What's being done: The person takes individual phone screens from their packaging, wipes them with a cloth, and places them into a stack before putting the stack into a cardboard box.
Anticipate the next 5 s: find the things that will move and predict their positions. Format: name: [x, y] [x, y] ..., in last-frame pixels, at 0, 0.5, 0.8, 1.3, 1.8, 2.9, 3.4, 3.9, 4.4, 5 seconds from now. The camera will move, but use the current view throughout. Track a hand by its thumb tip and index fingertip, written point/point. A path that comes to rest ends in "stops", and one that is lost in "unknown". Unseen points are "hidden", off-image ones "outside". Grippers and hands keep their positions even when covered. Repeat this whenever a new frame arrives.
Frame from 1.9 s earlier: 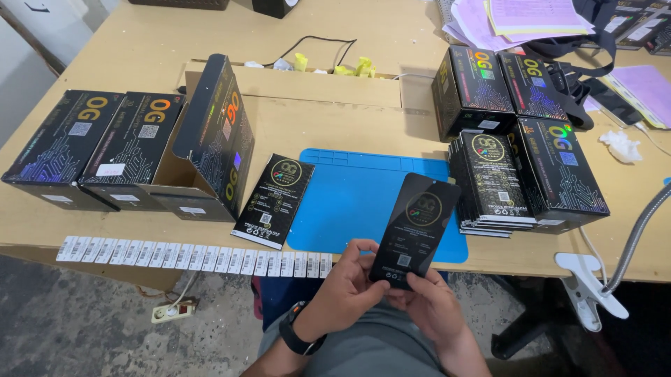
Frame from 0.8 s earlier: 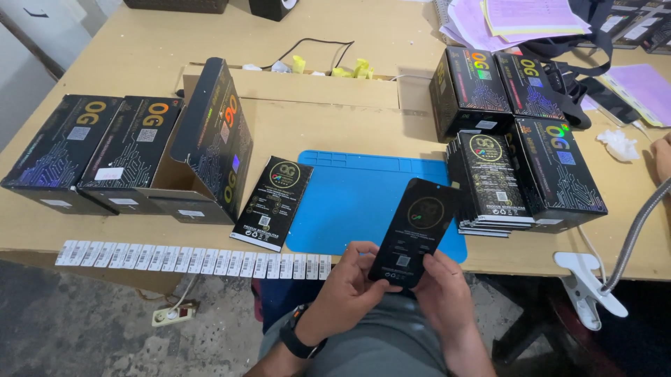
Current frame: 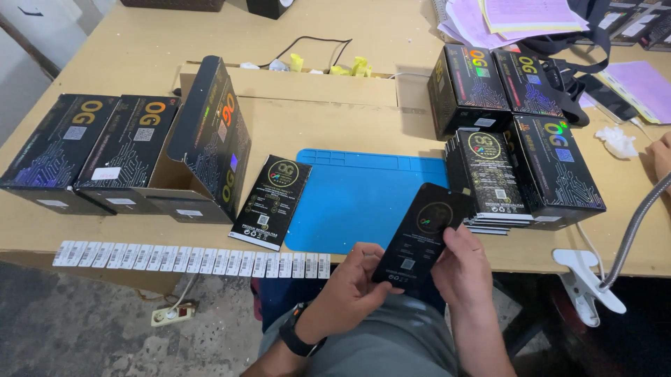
phone screen with orange flex cable: [421, 239] [424, 241] [425, 242] [402, 279] [390, 279] [257, 206] [283, 209] [297, 213] [298, 212] [402, 201]
white barcode sticker: [324, 266] [324, 266] [324, 266] [324, 266] [324, 266] [324, 266] [324, 266] [330, 263] [362, 251] [422, 207]
left hand: [393, 283]/[392, 261] [394, 284]/[392, 261] [394, 287]/[391, 262] [381, 256]/[388, 228] [367, 233]/[388, 229] [265, 265]/[260, 209] [289, 269]/[291, 214] [300, 266]/[303, 213] [302, 263]/[301, 210] [383, 243]/[396, 198]
right hand: [448, 231]/[434, 214] [457, 229]/[444, 213] [475, 223]/[448, 222] [420, 265]/[407, 240] [406, 273]/[399, 242] [352, 299]/[332, 288] [349, 292]/[325, 275] [351, 289]/[324, 272] [395, 275]/[365, 269] [422, 207]/[441, 225]

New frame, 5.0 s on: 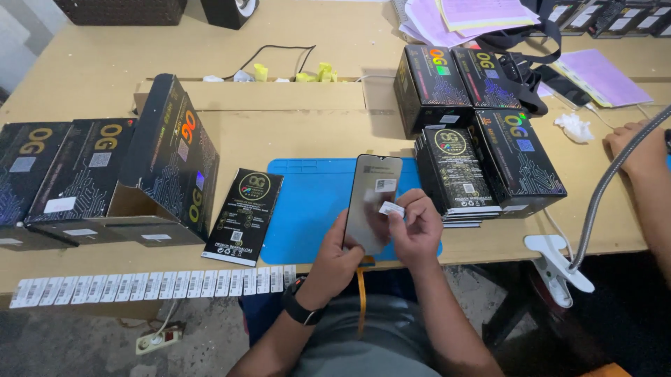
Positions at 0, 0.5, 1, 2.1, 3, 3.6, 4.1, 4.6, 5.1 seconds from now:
phone screen with orange flex cable: [371, 205] [382, 209] [383, 210] [382, 218] [370, 215] [324, 197] [326, 192] [334, 197] [373, 197]
white barcode sticker: [391, 209] [382, 213] [384, 212] [376, 213] [364, 210] [317, 193] [319, 191] hidden hidden
left hand: [356, 248]/[365, 202] [360, 256]/[380, 216] [365, 256]/[384, 211] [367, 257]/[381, 220] [360, 255]/[364, 213] [338, 226]/[317, 193] [342, 231]/[318, 193] [352, 240]/[328, 198] [370, 249]/[367, 204]
right hand: [391, 209]/[411, 226] [380, 212]/[403, 233] [378, 209]/[401, 227] [389, 201]/[423, 177] [379, 209]/[409, 170] [397, 216]/[375, 190] [424, 235]/[367, 193] [369, 237]/[363, 197] [379, 221]/[370, 202]

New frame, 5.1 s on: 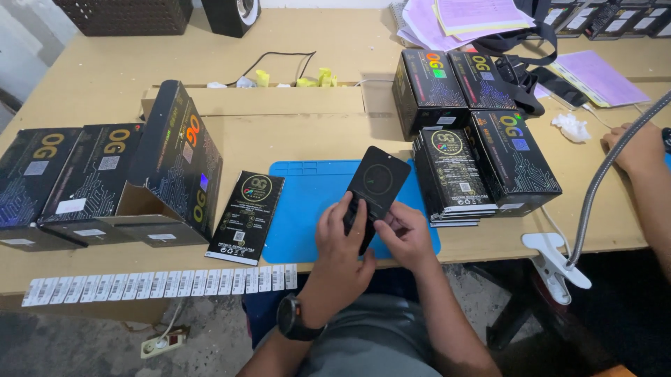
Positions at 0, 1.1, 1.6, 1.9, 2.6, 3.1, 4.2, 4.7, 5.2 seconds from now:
phone screen with orange flex cable: [371, 196] [385, 191] [406, 187] [406, 188] [393, 200] hidden hidden hidden hidden
black screen sleeve: [245, 217] [279, 217] [303, 233] [304, 235] [363, 222] [413, 192] [459, 166] [463, 166] [459, 202]
stack of black screen sleeves: [453, 176] [453, 176] [453, 176] [453, 176] [453, 176] [453, 176] [453, 176] [458, 174] [453, 206]
left hand: [369, 247]/[366, 203] [296, 243]/[268, 192] [302, 258]/[310, 205] [306, 255]/[319, 206] [369, 245]/[355, 185] [439, 221]/[386, 147] [459, 176]/[422, 161] [467, 176]/[423, 159] [453, 217]/[426, 190]
right hand: [377, 219]/[369, 202] [396, 207]/[389, 188] [409, 212]/[411, 189] [409, 212]/[412, 188] [416, 211]/[401, 188] [408, 250]/[436, 209] [468, 216]/[498, 200] [478, 218]/[500, 205] [493, 225]/[468, 218]

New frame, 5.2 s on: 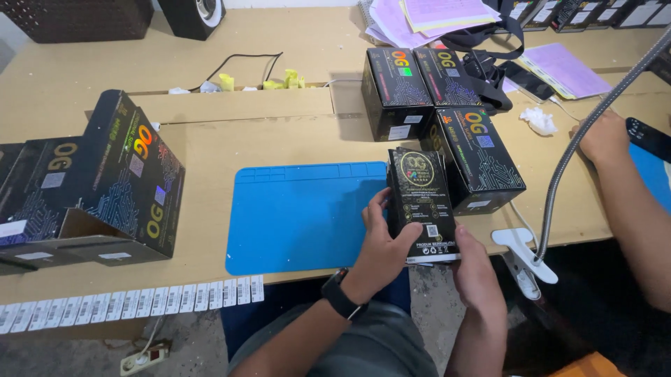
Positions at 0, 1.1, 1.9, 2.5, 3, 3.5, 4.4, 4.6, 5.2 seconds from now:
stack of black screen sleeves: [420, 208] [312, 205] [311, 200] [329, 194] [463, 218] [490, 250] [377, 157] [376, 168] [366, 205]
black OG cardboard box: [124, 188] [124, 188] [124, 188] [136, 192] [256, 184] [271, 205] [275, 180] [279, 185] [330, 194]
left hand: [418, 221]/[394, 193] [297, 244]/[258, 190] [285, 252]/[262, 194] [111, 236]/[81, 219] [313, 173]/[312, 146] [277, 252]/[260, 229] [249, 235]/[225, 134] [255, 238]/[239, 133] [290, 244]/[302, 161]
right hand: [461, 226]/[438, 220] [340, 235]/[335, 198] [314, 249]/[311, 200] [325, 234]/[324, 200] [458, 252]/[448, 218] [504, 250]/[483, 271] [342, 224]/[339, 207] [350, 221]/[353, 180] [347, 252]/[363, 168]

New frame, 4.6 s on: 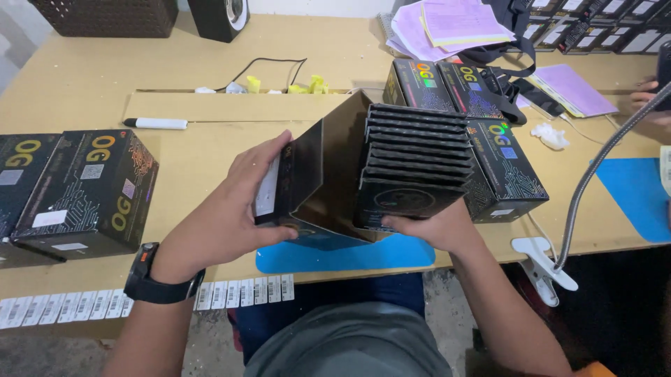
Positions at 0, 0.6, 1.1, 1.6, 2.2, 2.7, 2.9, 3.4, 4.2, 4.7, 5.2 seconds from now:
stack of black screen sleeves: [412, 170] [399, 206] [354, 219] [265, 210] [255, 219] [261, 216] [261, 216] hidden hidden hidden hidden
black OG cardboard box: [320, 183] [367, 193] [342, 196] [285, 201] [262, 211] [260, 215] [261, 214] [261, 218] [264, 217] [267, 219] [267, 222]
left hand: [294, 234]/[286, 131] [330, 240]/[352, 159] [314, 244]/[323, 160] [256, 229]/[230, 181] [231, 246]/[178, 209] [236, 265]/[193, 226] [247, 261]/[231, 231] [223, 246]/[186, 229] [210, 248]/[210, 224] [208, 245]/[212, 223] [209, 250]/[218, 231]
right hand: [383, 221]/[387, 181] [380, 251]/[393, 170] [339, 265]/[350, 179] [274, 249]/[275, 185] [257, 251]/[241, 209] [322, 191]/[322, 165] [297, 202]/[298, 169] [304, 233]/[290, 219] [308, 227]/[289, 222] [310, 229]/[295, 223] [313, 236]/[293, 234]

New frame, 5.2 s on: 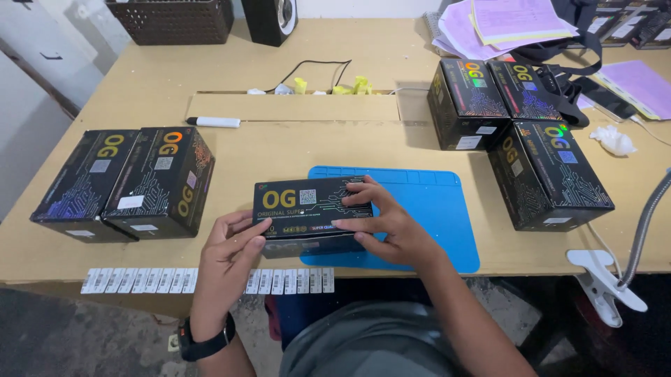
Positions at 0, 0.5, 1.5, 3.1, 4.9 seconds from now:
black OG cardboard box: [312, 215] [315, 214] [595, 120] hidden [600, 135]
left hand: [259, 238]/[267, 221] [265, 237]/[272, 219] [452, 258]/[460, 260] [191, 237]/[108, 229] unknown
right hand: [355, 231]/[337, 227] [350, 250]/[363, 175] [560, 154]/[653, 141] [410, 238]/[411, 227] [408, 240]/[405, 229]

